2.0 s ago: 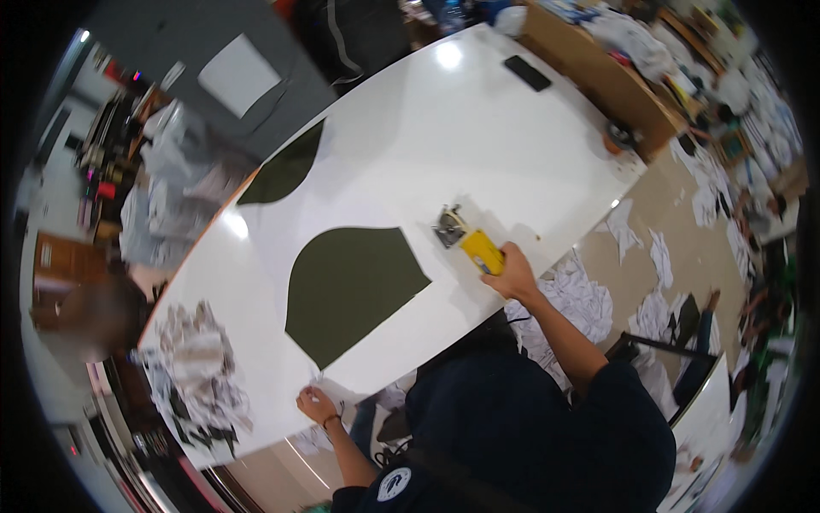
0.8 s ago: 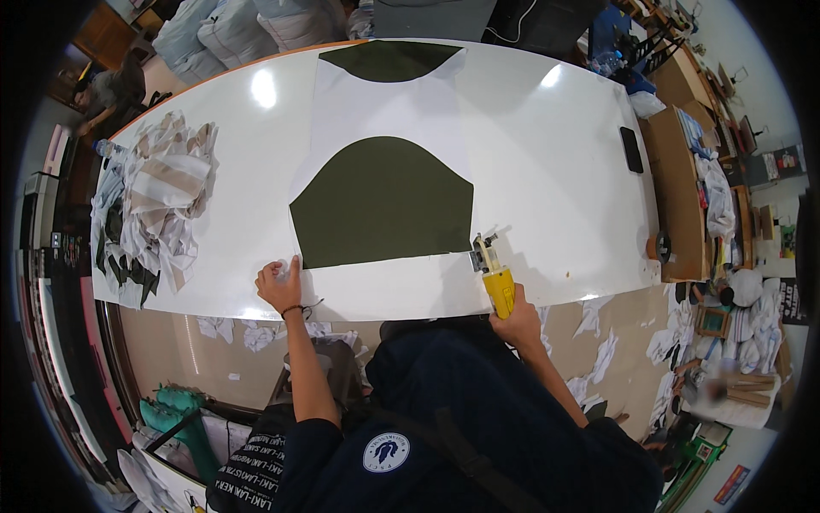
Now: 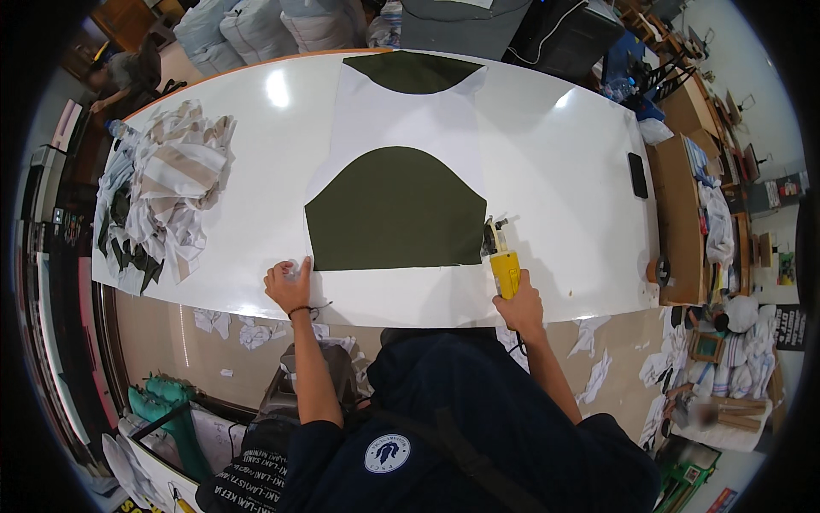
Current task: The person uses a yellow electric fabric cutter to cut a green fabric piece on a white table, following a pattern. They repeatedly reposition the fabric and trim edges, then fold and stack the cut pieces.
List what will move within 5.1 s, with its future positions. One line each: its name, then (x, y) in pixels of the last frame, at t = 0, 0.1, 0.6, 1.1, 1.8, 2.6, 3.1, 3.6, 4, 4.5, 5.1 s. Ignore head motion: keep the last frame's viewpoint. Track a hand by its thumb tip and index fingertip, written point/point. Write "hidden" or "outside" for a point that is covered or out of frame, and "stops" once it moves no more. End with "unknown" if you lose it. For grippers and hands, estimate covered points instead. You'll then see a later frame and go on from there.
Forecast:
yellow electric fabric cutter: (504, 264) (504, 258) (511, 220) (525, 213) (501, 195) (456, 146) (427, 131) (391, 130) (367, 142) (328, 173) (451, 110)
white excess fabric: (407, 121) (407, 120) (407, 121) (404, 120) (402, 123) (393, 121) (376, 113) (363, 110) (354, 107) (349, 110) (429, 128)
left hand: (308, 260)/(291, 267) (308, 260)/(291, 267) (308, 262)/(293, 266) (297, 277)/(288, 270) (297, 278)/(289, 271) (298, 281)/(290, 274) (295, 284)/(285, 277) (294, 286)/(285, 277) (294, 287)/(285, 276) (294, 285)/(285, 275) (323, 265)/(291, 263)
right hand: (500, 298)/(519, 278) (501, 292)/(520, 272) (510, 254)/(527, 234) (538, 242)/(541, 213) (516, 221)/(519, 192) (480, 164)/(472, 137) (453, 139)/(437, 119) (417, 130)/(397, 118) (392, 137)/(371, 128) (353, 163)/(336, 150) (459, 138)/(456, 123)

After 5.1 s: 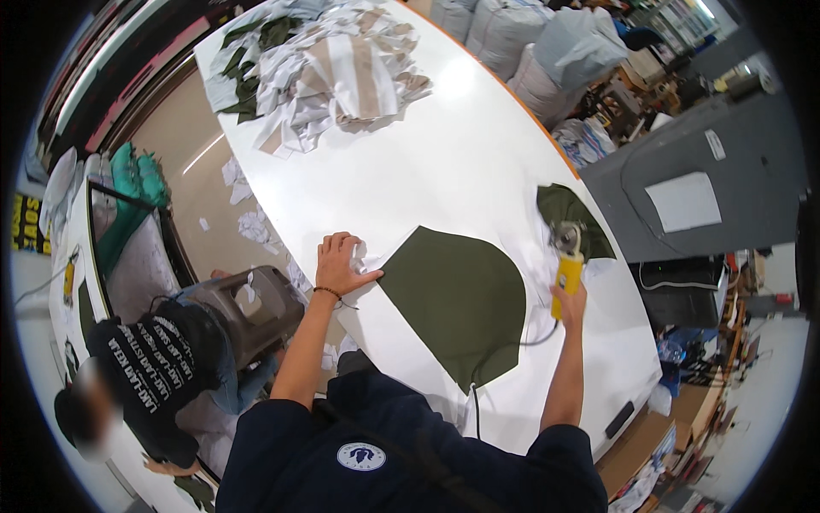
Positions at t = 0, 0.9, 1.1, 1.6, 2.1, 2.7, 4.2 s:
yellow electric fabric cutter: (569, 267) (505, 433) (489, 427) (488, 386) (506, 358) (507, 322) (534, 422)
dark green sleeve fabric piece: (457, 298) (453, 316) (439, 335) (409, 299) (410, 299) (411, 300) (297, 7)
dark green sleeve fabric piece: (577, 218) (568, 308) stops
white excess fabric: (545, 263) (568, 379) stops
left hand: (378, 272)/(358, 244) (465, 364)/(478, 341) (402, 339)/(420, 302) (342, 258)/(336, 222) unknown
right hand: (553, 290)/(561, 277) (484, 446)/(496, 439) (469, 442)/(482, 434) (470, 408)/(496, 398) (492, 385)/(517, 367) (496, 351)/(520, 333) (514, 431)/(528, 424)

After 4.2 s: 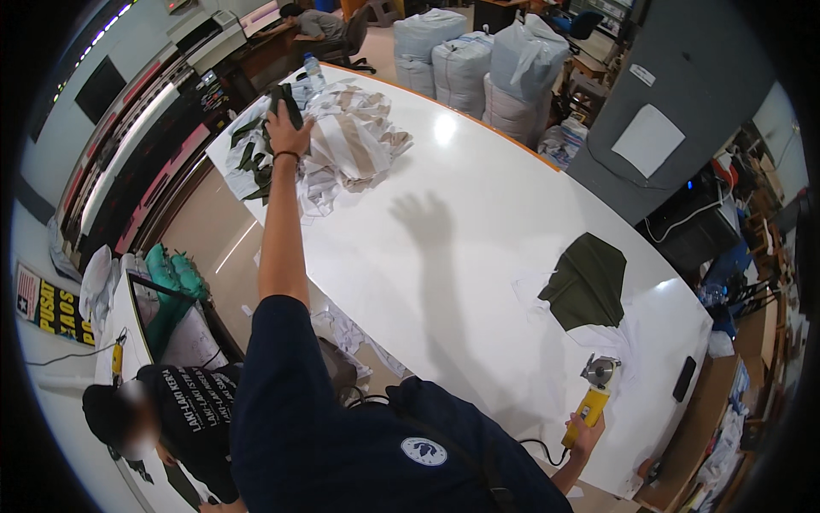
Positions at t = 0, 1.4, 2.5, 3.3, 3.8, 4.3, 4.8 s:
yellow electric fabric cutter: (592, 401) (592, 434) (594, 339) (599, 401) (547, 431) (527, 446) (529, 455)
dark green sleeve fabric piece: (587, 282) (516, 347) (477, 295) (515, 306) (503, 329) stops
white excess fabric: (612, 349) (590, 361) (563, 283) (593, 318) stops
left hand: (316, 124)/(291, 105) (535, 329)/(551, 313) (458, 249)/(450, 244) (472, 386)/(488, 371) (468, 336)/(475, 305) (446, 322)/(447, 290) (443, 318)/(445, 290)
right hand: (574, 416)/(586, 406) (582, 436)/(581, 434) (585, 346)/(581, 347) (585, 407)/(587, 407) (525, 449)/(543, 444) (508, 463)/(536, 458) (511, 471)/(536, 464)

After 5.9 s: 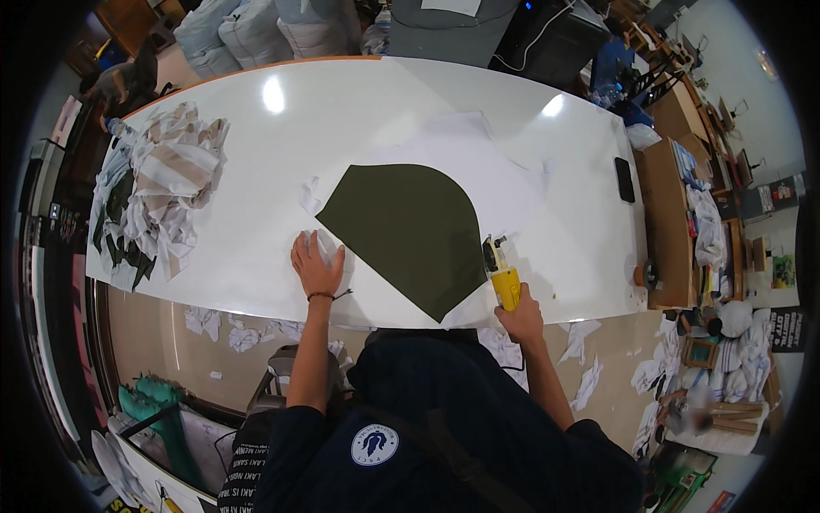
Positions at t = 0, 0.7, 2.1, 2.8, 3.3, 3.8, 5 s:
yellow electric fabric cutter: (504, 281) (502, 220) (419, 155) (463, 146) (572, 328) (540, 375) (519, 264)
dark green sleeve fabric piece: (410, 233) (407, 231) hidden (412, 237) (421, 241) (520, 217) (407, 230)
white excess fabric: (489, 169) (479, 155) hidden (487, 162) hidden hidden hidden
right hand: (501, 308)/(518, 293) (507, 249)/(519, 225) (445, 165)/(430, 144) (467, 169)/(471, 149) (559, 340)/(568, 331) (526, 383)/(539, 375) (513, 290)/(533, 273)

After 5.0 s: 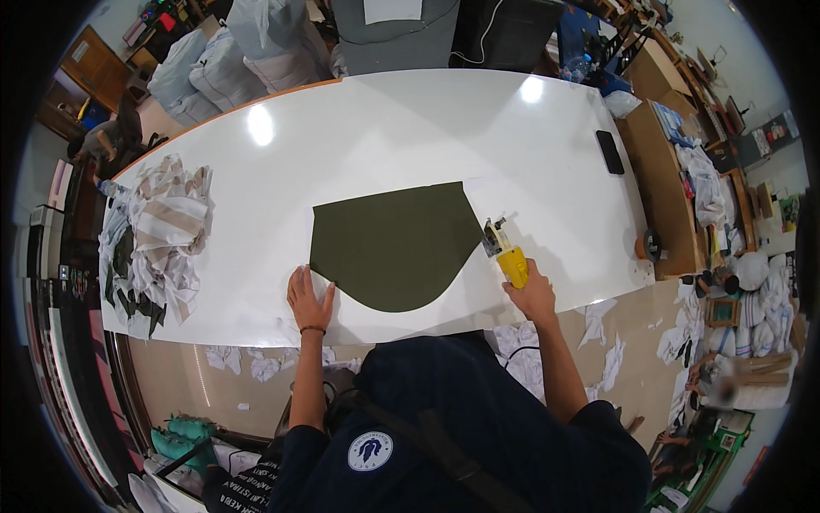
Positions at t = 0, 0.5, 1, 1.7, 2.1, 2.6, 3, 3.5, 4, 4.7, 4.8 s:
yellow electric fabric cutter: (510, 259) (505, 240) (490, 207) (496, 213) (516, 283) (523, 306) (495, 297) (489, 282) (479, 258) (492, 214) (508, 217)
dark green sleeve fabric piece: (393, 244) (394, 245) (394, 246) (354, 255) (333, 259) (384, 257) (371, 262) stops
right hand: (507, 286)/(526, 266) (503, 269)/(521, 248) (492, 236)/(509, 217) (501, 243)/(515, 220) (516, 309)/(527, 290) (524, 332)/(536, 308) (503, 323)/(513, 297) (500, 307)/(509, 283) (489, 287)/(499, 262) (489, 234)/(494, 219) (506, 232)/(511, 220)

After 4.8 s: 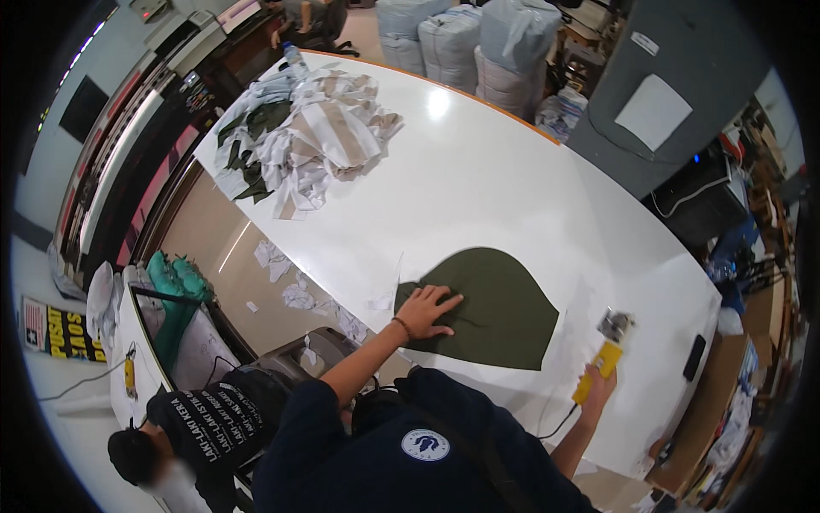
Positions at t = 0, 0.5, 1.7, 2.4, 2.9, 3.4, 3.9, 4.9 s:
yellow electric fabric cutter: (605, 359) (621, 412) (652, 382) stops
dark green sleeve fabric piece: (483, 312) (311, 149) hidden hidden hidden hidden hidden hidden
white and beige striped fabric piece: (336, 128) (336, 128) (336, 128) (336, 128) (336, 128) (342, 136) (327, 220) (662, 289)
left hand: (449, 326)/(455, 298) (277, 131)/(272, 131) (379, 396)/(378, 388) (380, 453)/(385, 452) (335, 214)/(339, 206) (348, 147)/(347, 145) (349, 276)/(350, 281) (431, 79)/(449, 84)
right hand: (591, 366)/(600, 359) (613, 407)/(616, 405) (554, 327)/(584, 313) (437, 383)/(432, 366) (457, 296)/(456, 306) (465, 304)/(468, 308) (394, 257)/(407, 232) (678, 338)/(679, 331)

